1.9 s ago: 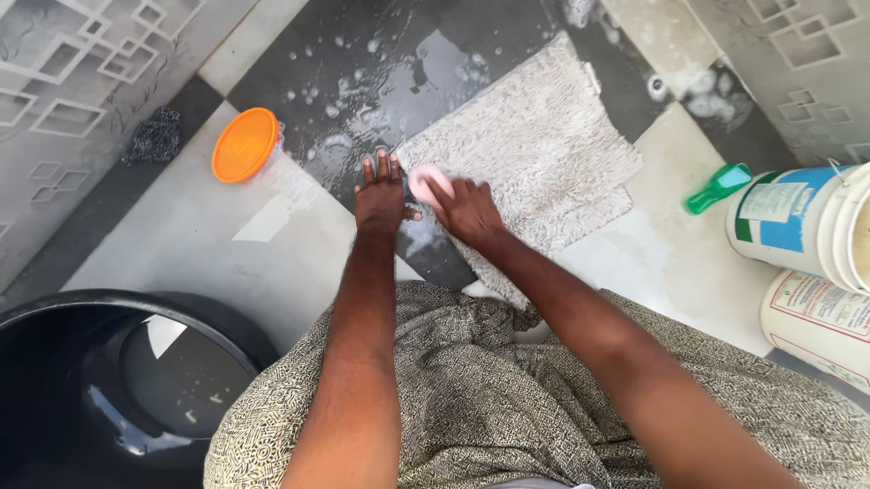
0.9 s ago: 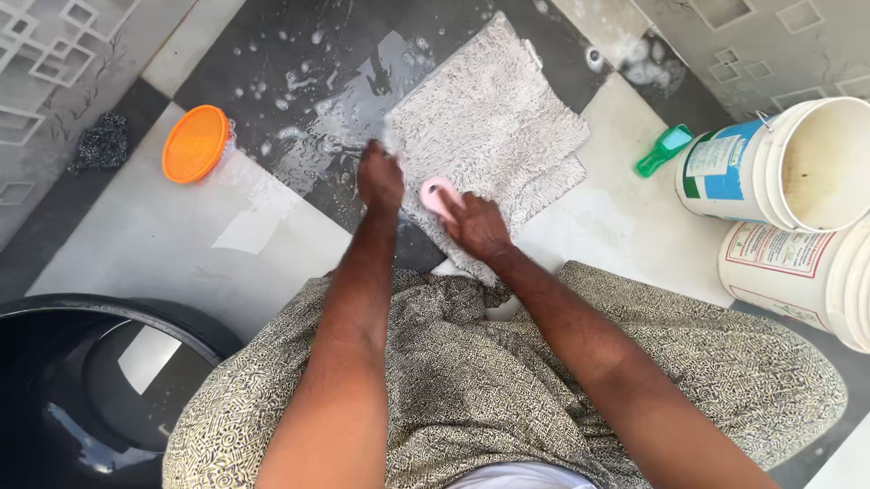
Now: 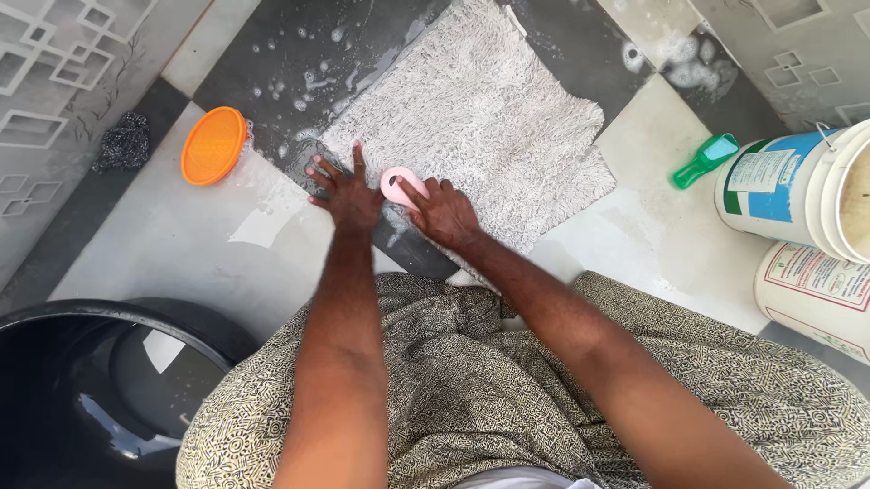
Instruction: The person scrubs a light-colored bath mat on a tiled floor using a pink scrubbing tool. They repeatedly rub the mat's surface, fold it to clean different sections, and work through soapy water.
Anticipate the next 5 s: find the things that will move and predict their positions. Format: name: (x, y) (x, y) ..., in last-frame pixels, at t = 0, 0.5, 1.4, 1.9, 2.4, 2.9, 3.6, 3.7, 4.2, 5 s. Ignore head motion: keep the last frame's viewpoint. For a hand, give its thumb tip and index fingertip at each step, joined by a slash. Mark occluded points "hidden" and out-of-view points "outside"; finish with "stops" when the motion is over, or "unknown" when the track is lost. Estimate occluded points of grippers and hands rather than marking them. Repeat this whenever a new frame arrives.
pink scrub brush: (404, 187) (429, 169) (472, 79) (483, 25) outside (454, 9) (405, 135) (449, 89) (435, 150) (444, 114)
right hand: (412, 215)/(403, 181) (442, 173)/(446, 155) (480, 86)/(483, 60) (472, 44)/(482, 18) (482, 8)/outside (438, 43)/(446, 19) (418, 142)/(429, 124) (447, 118)/(457, 87) (436, 178)/(440, 150) (431, 133)/(447, 129)

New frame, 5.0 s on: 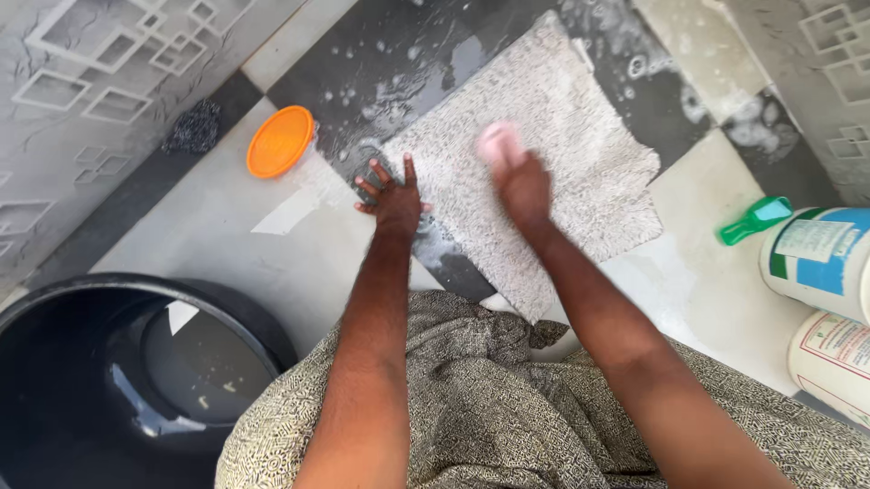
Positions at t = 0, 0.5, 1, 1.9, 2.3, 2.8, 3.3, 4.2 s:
pink scrub brush: (503, 147) (490, 141) (438, 227) (546, 148) (515, 155) (586, 88) (570, 80) (449, 123)
left hand: (430, 206)/(406, 155) (429, 206)/(407, 155) (402, 205)/(408, 159) (440, 210)/(406, 159) stops
right hand: (489, 164)/(503, 161) (472, 176)/(482, 151) (447, 228)/(446, 211) (544, 171)/(554, 144) (533, 162)/(538, 147) (583, 103)/(574, 96) (551, 110)/(571, 89) (455, 140)/(459, 122)

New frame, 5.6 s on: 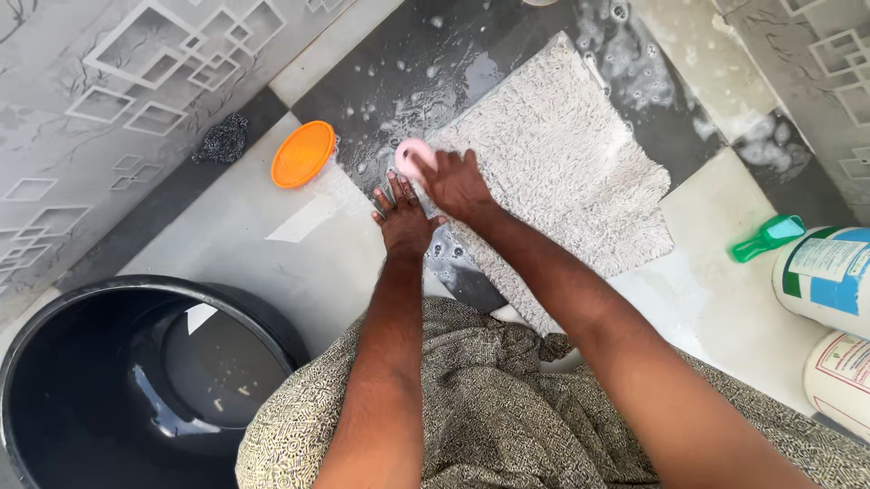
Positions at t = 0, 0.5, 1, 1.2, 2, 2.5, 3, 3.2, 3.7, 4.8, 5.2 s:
pink scrub brush: (416, 159) (481, 173) (487, 148) (528, 110) (476, 125) (495, 100) (541, 80) (560, 68) (530, 144) (533, 168) (468, 221)
left hand: (446, 219)/(401, 179) (443, 220)/(411, 169) (441, 221)/(411, 171) (441, 221)/(413, 171) stops
right hand: (425, 181)/(419, 149) (492, 179)/(502, 176) (490, 160)/(495, 157) (514, 135)/(524, 135) (472, 157)/(474, 132) (496, 114)/(506, 103) (536, 116)/(546, 91) (548, 103)/(563, 64) (541, 148)/(550, 126) (528, 189)/(534, 174) (471, 239)/(476, 217)

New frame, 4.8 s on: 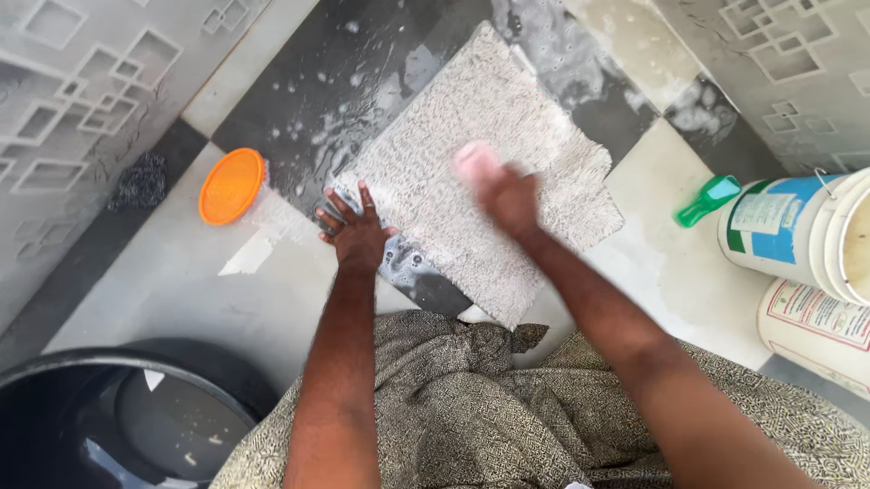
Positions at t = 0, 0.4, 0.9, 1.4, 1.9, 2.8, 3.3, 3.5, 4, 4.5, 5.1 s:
pink scrub brush: (477, 166) (421, 229) (408, 248) (431, 223) (461, 185) (497, 151) (427, 202) (426, 218) (440, 225) (437, 208) (380, 196)
left hand: (397, 227)/(360, 182) (393, 228)/(359, 183) (397, 229)/(359, 185) (395, 228)/(359, 180) (396, 226)/(358, 179) (395, 225)/(358, 179) (397, 227)/(361, 180) (397, 231)/(362, 184) (466, 228)/(402, 215) (441, 232)/(435, 199) (401, 219)/(386, 189)
right hand: (475, 188)/(479, 171) (426, 248)/(429, 224) (416, 266)/(415, 239) (450, 225)/(447, 209) (480, 191)/(481, 172) (509, 164)/(513, 139) (433, 223)/(434, 195) (426, 259)/(429, 214) (492, 341)/(494, 288) (539, 390)/(536, 330) (533, 392)/(527, 327)

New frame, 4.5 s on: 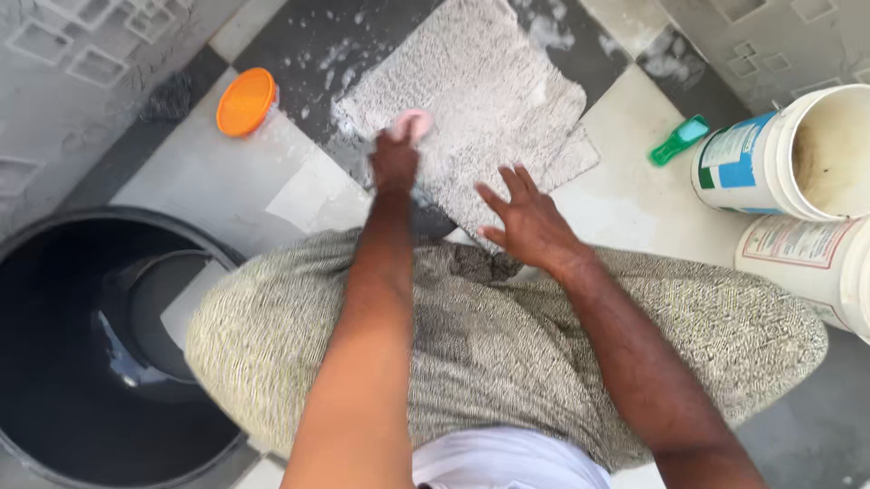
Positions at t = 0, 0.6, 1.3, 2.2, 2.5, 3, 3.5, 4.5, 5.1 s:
pink scrub brush: (411, 129) (358, 110) (448, 107) (462, 101) (378, 70) (408, 66) (397, 33) (518, 45) (468, 11)
left hand: (413, 153)/(409, 120) (377, 135)/(364, 105) (434, 115)/(435, 95) (460, 109)/(445, 89) (401, 91)/(382, 80) (418, 89)/(412, 56) (421, 53)/(406, 29) (506, 48)/(517, 31) (470, 29)/(465, 7)
right hand: (479, 239)/(479, 189) (474, 241)/(472, 189) (468, 235)/(468, 187) (467, 230)/(466, 185) (473, 206)/(477, 162) (466, 198)/(471, 154) (466, 196)/(473, 156) stops

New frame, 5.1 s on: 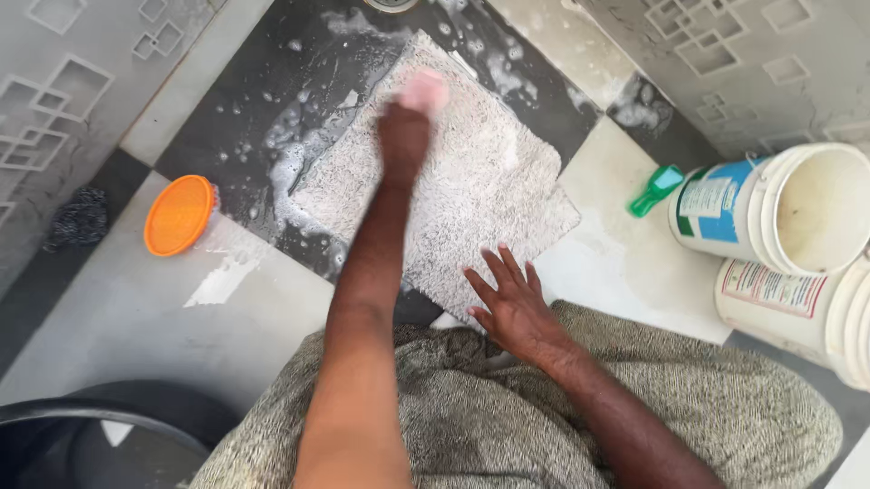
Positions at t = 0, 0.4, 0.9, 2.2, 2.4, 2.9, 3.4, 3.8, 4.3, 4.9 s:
pink scrub brush: (421, 94) (432, 177) (405, 236) (453, 202) (404, 251) (458, 170) (493, 129) (493, 118) (445, 147) (391, 261)
left hand: (427, 111)/(417, 89) (429, 189)/(415, 167) (430, 249)/(400, 224) (380, 274)/(317, 240) (378, 273)/(317, 239) (377, 270)/(315, 234) stops
right hand: (470, 314)/(466, 268) (476, 312)/(477, 270) (479, 319)/(481, 277) (444, 226)/(450, 192) (411, 263)/(414, 232) (453, 178)/(464, 167) (476, 139)/(476, 125) (473, 120)/(472, 125) (439, 157)/(441, 154) (403, 255)/(400, 244)

